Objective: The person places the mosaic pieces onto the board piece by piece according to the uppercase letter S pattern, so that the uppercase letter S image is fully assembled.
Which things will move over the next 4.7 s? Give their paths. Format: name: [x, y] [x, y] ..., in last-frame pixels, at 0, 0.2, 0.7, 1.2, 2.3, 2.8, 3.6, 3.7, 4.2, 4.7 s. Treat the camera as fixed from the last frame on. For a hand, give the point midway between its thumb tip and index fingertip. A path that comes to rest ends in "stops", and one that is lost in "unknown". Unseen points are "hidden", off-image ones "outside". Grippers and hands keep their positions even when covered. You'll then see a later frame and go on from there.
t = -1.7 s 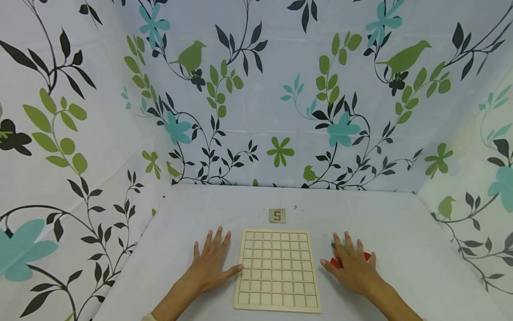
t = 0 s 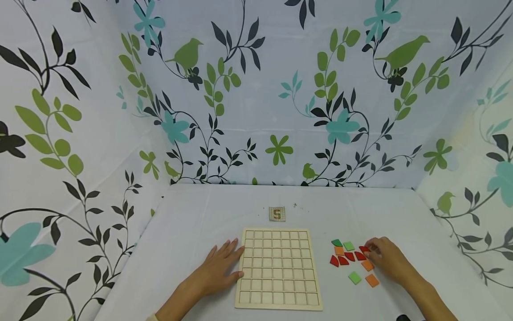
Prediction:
red quarter-circle tile: [365, 249] [364, 248] [362, 239] [356, 234] [294, 238] [286, 241] stops
right hand: [359, 250] [358, 249] [355, 242] [348, 236] [286, 240] [279, 244] [284, 245] [290, 244] [340, 242] [345, 245]

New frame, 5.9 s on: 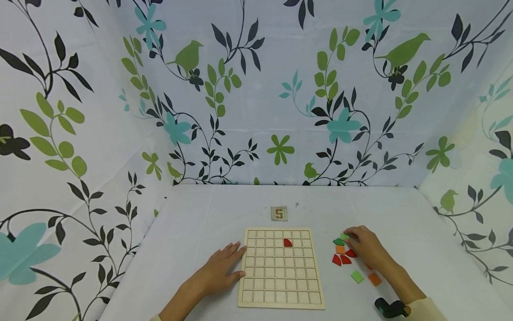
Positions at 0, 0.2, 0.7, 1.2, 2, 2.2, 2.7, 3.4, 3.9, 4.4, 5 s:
light green square tile: [345, 236] [341, 234] [309, 229] [285, 236] [278, 243] stops
right hand: [339, 236] [335, 233] [305, 228] [279, 236] [274, 243] [273, 243] [287, 241] [332, 242] [334, 240] [334, 235] [330, 236]

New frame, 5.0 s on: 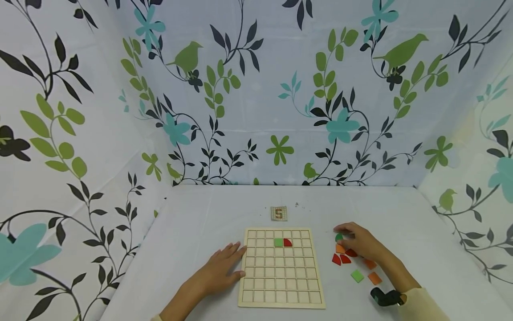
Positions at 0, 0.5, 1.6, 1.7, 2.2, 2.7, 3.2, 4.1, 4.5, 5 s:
dark green quarter-circle tile: [340, 237] [335, 236] [273, 236] [271, 239] stops
right hand: [330, 235] [327, 235] [267, 237] [265, 240] [262, 243] [263, 244] [265, 244] [321, 236] [333, 247] [332, 245]

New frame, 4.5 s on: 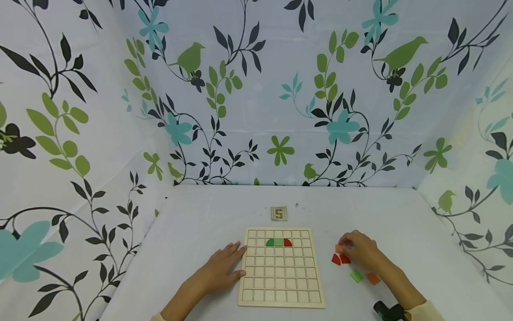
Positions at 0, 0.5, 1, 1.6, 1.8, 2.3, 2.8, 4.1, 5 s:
orange square tile: [339, 248] [339, 246] [339, 242] [332, 240] [326, 237] [314, 230] [288, 238] [269, 251] [269, 252]
right hand: [333, 247] [332, 245] [331, 242] [326, 239] [319, 235] [307, 229] [281, 236] [264, 256] [311, 250]

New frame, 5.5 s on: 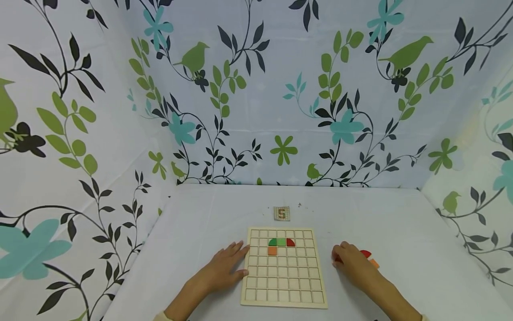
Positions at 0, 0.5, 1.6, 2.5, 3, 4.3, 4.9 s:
red quarter-circle tile: [337, 259] [337, 257] [329, 256] [321, 240] [285, 252] [272, 259] [272, 258]
right hand: [328, 263] [329, 260] [321, 256] [312, 243] [278, 253] [268, 263] [267, 261]

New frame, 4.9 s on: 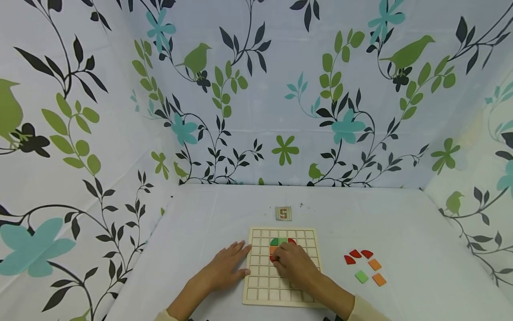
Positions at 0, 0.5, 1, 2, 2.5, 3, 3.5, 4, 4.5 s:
right hand: [269, 261] [269, 260] [268, 261] [270, 260] [294, 254] [356, 251] [367, 259] [372, 261] [373, 254]

